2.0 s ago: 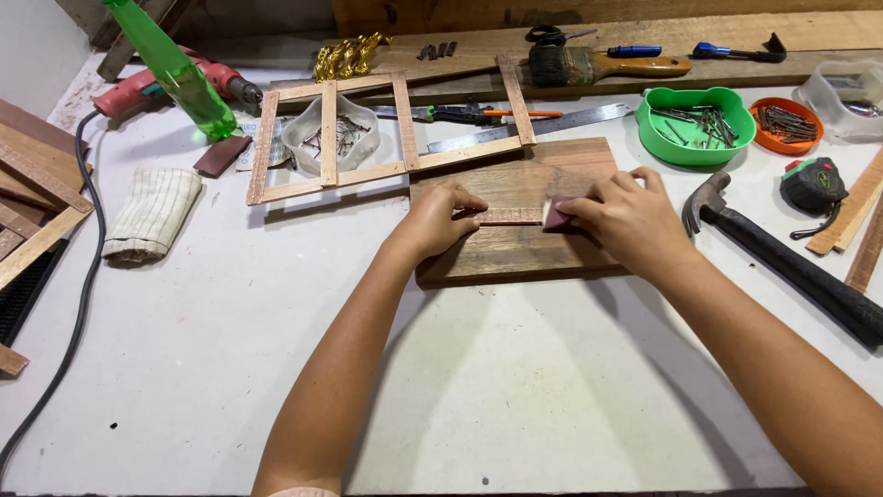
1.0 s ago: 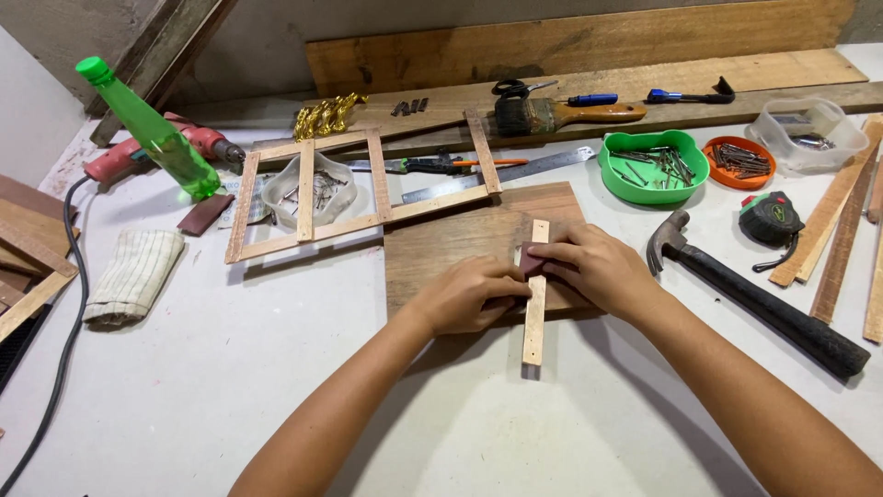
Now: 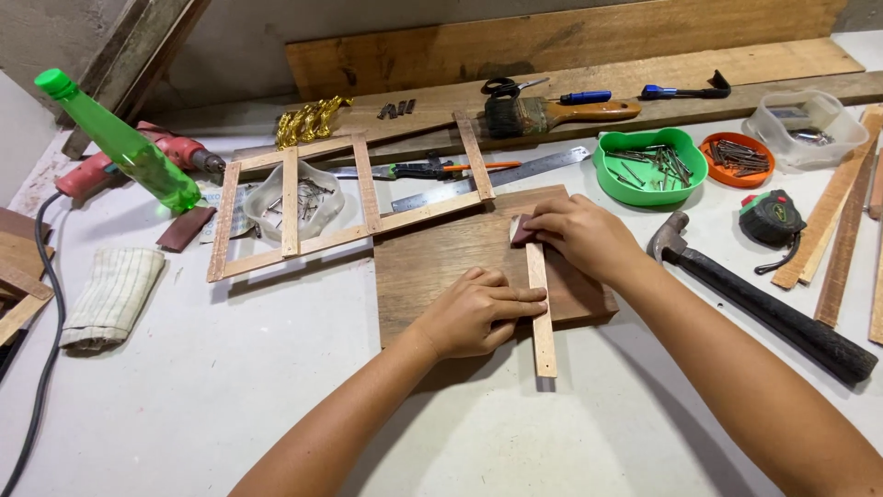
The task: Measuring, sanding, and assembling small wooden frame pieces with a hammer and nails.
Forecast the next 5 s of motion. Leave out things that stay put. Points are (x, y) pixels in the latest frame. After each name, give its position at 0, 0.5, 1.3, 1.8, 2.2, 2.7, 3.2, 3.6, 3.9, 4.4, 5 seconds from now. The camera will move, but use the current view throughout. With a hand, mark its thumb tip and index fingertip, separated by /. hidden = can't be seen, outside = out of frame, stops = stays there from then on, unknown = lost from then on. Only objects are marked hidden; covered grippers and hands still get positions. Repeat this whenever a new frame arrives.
short thin wooden slat: (541, 302) (528, 290) (554, 286) (521, 279) (532, 283) (533, 288) (535, 288) (528, 294) (521, 284) (519, 273) (519, 277)
folded maroon sandpaper: (521, 231) (515, 257) (559, 201) (524, 247) (519, 253) (526, 254) (516, 222) (538, 208) (531, 218) (505, 239) (508, 245)
left hand: (512, 327)/(543, 312) (502, 316)/(532, 297) (537, 295)/(544, 277) (512, 283)/(507, 284) (517, 311)/(532, 291) (509, 312)/(536, 294) (522, 315)/(539, 299) (533, 266)/(528, 250) (515, 271)/(506, 251) (499, 287)/(513, 275) (493, 289)/(513, 276)
right hand: (537, 237)/(526, 229) (535, 265)/(522, 253) (569, 219)/(560, 197) (543, 253)/(529, 233) (539, 268)/(520, 250) (551, 262)/(528, 244) (538, 228)/(521, 222) (550, 222)/(539, 208) (548, 232)/(535, 209) (528, 254)/(512, 244) (531, 263)/(516, 249)

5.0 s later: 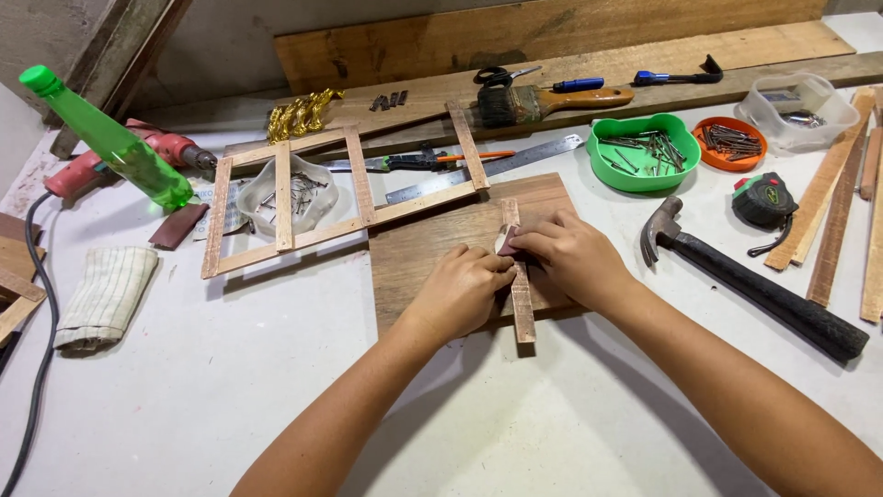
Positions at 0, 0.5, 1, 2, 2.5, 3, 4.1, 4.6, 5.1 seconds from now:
short thin wooden slat: (519, 273) (521, 269) (536, 251) (519, 250) (523, 248) (482, 266) stops
folded maroon sandpaper: (506, 242) (505, 202) (546, 193) (517, 233) (556, 218) (425, 227) (150, 276) (159, 275) (158, 288)
left hand: (492, 287)/(512, 273) (500, 276)/(513, 268) (525, 267)/(508, 249) (515, 266)/(501, 254) (519, 271)/(499, 256) (396, 251)/(388, 228) (109, 304)/(107, 294) (129, 293)/(116, 298) (277, 282)/(266, 283)
right hand: (531, 259)/(515, 245) (526, 215)/(509, 203) (562, 206)/(554, 190) (532, 257)/(522, 243) (574, 227)/(560, 223) (409, 247)/(404, 220) (126, 271)/(124, 267) (139, 279)/(131, 270) (290, 283)/(285, 271)

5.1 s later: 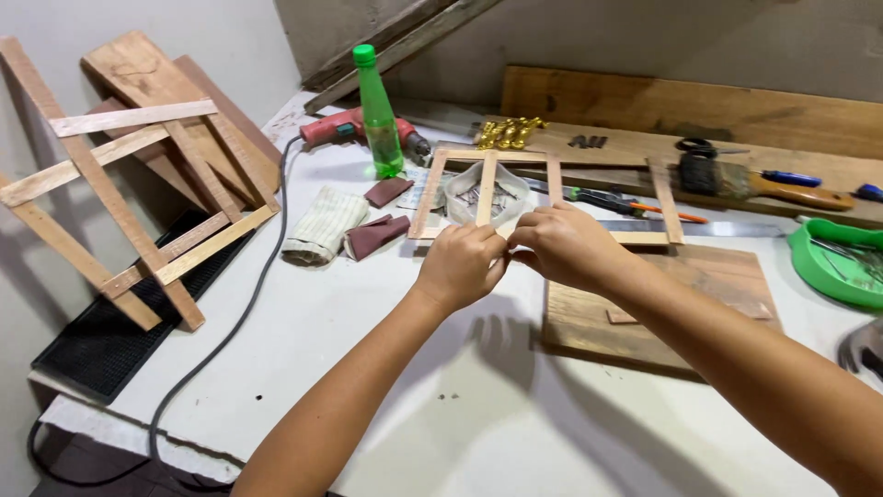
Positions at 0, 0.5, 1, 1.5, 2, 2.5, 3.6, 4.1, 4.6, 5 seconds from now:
short thin wooden slat: (646, 315) (657, 311) (717, 300) (757, 315) (770, 351) (770, 351) (754, 313) (766, 313) (694, 283) (669, 287)
ladder-shaped wooden frame: (549, 196) (549, 196) (549, 196) (549, 196) (550, 196) (542, 188) (588, 274) (592, 276) (588, 274) (577, 274)
left hand: (504, 255)/(494, 253) (646, 330)/(646, 313) (698, 306)/(705, 288) (745, 313)/(760, 290) (667, 245)/(676, 221) (634, 239)/(631, 222) (692, 352)/(684, 334) (693, 357)/(683, 342) (662, 258)/(660, 250) (648, 237)/(664, 217)
right hand: (517, 260)/(516, 249) (700, 334)/(686, 307) (756, 323)/(755, 306) (757, 302)/(771, 279) (689, 238)/(701, 209) (661, 217)/(679, 190) (751, 295)/(766, 276) (763, 288)/(774, 272) (692, 257)/(700, 238) (669, 265)/(676, 246)

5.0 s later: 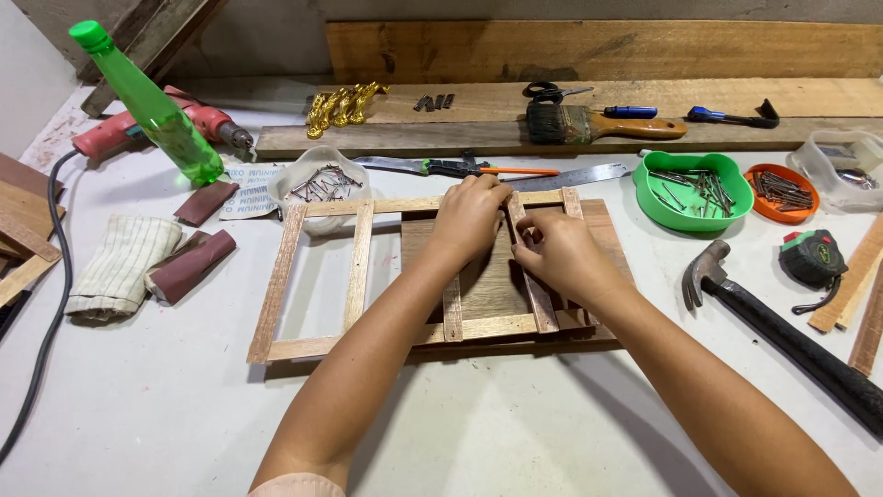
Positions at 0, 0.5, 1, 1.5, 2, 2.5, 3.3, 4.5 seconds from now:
short thin wooden slat: (528, 262) (526, 265) (518, 265) (516, 264) (518, 262) (515, 264) (462, 260) (472, 272)
ladder-shaped wooden frame: (435, 272) (432, 274) (435, 274) (432, 273) (439, 274) (431, 281) (397, 289) (395, 302)
left hand: (497, 215)/(508, 189) (497, 203)/(507, 194) (497, 206)/(506, 193) (495, 206)/(501, 193) (460, 207)/(466, 208) (443, 213)/(451, 212) (403, 218)/(408, 212) (435, 218)/(437, 204)
right hand: (516, 246)/(520, 223) (512, 251)/(520, 231) (503, 252)/(516, 236) (500, 247)/(513, 233) (546, 214)/(537, 187) (531, 209)/(519, 191) (477, 198)/(457, 193) (447, 208)/(446, 191)

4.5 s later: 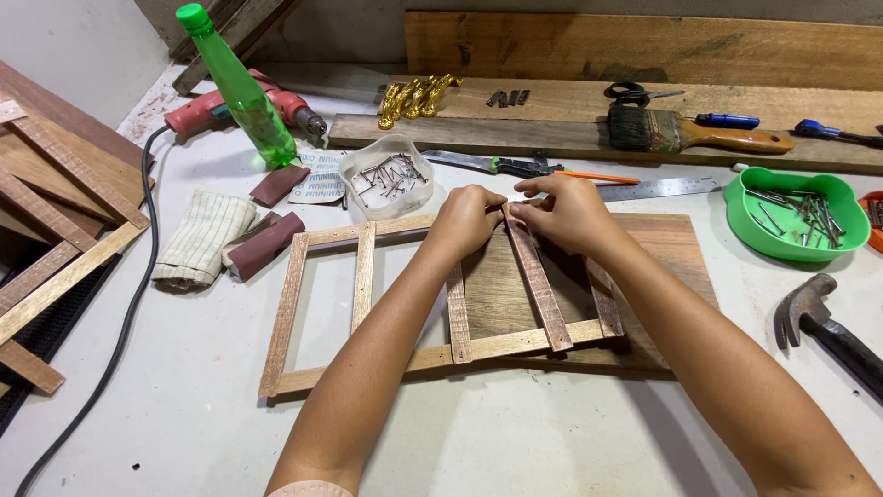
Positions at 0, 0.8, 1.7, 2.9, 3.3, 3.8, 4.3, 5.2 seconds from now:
short thin wooden slat: (535, 276) (531, 277) (521, 278) (512, 242) stops
ladder-shaped wooden frame: (446, 294) (446, 294) (443, 292) (413, 249) stops
left hand: (501, 216)/(505, 200) (502, 217)/(509, 197) (504, 217)/(507, 205) (750, 219)/(762, 207) outside (874, 214)/(877, 209) (881, 223)/outside outside
right hand: (518, 206)/(517, 189) (508, 221)/(514, 203) (509, 222)/(511, 205) (872, 234)/(873, 208) outside outside outside outside

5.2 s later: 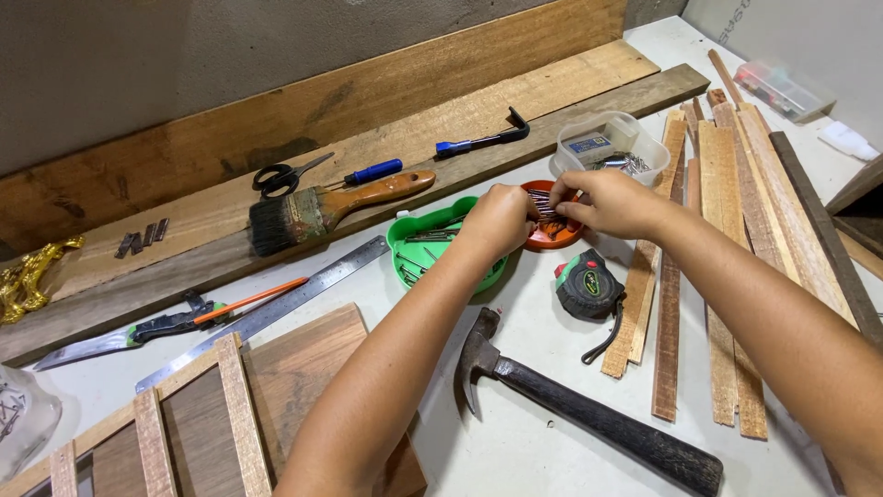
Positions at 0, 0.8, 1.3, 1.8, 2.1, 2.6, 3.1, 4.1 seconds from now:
short thin wooden slat: (153, 453) (153, 453) (153, 453) (153, 453) (202, 483) (219, 466) (205, 479) (203, 481)
ladder-shaped wooden frame: (131, 442) (131, 442) (131, 442) (131, 442) (195, 480) (210, 480) (190, 479) (198, 470)
small metal nail: hidden (553, 203) (419, 287) (179, 418) (138, 433) hidden hidden (117, 428)
left hand: (532, 229)/(540, 217) (546, 216)/(543, 207) (418, 305)/(410, 296) (154, 442)/(156, 426) (104, 435)/(110, 405) (131, 431)/(142, 395) (122, 439)/(134, 403) (139, 423)/(141, 392)
right hand: (560, 210)/(558, 201) (556, 212)/(549, 196) (429, 310)/(423, 286) (201, 428)/(189, 412) (138, 422)/(138, 416) (152, 386)/(149, 380) (148, 392)/(150, 384) (125, 424)/(119, 413)

